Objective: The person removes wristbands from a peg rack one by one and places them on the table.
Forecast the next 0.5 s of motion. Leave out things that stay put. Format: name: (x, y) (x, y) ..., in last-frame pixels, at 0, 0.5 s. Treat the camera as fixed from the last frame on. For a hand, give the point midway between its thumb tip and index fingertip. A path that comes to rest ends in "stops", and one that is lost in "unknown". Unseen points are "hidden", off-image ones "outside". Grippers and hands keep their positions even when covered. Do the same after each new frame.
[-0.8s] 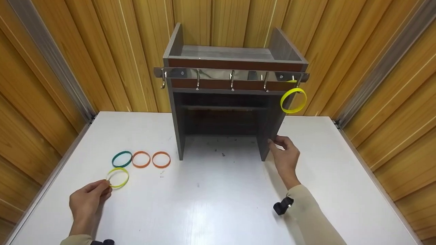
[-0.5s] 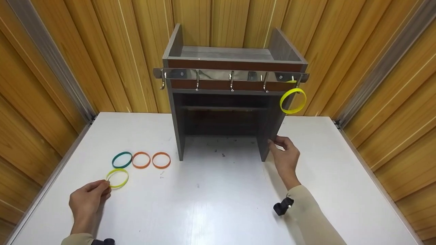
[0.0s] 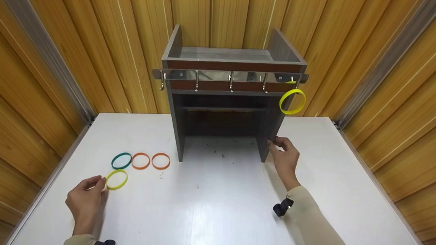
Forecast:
left hand: (106, 181) (133, 164)

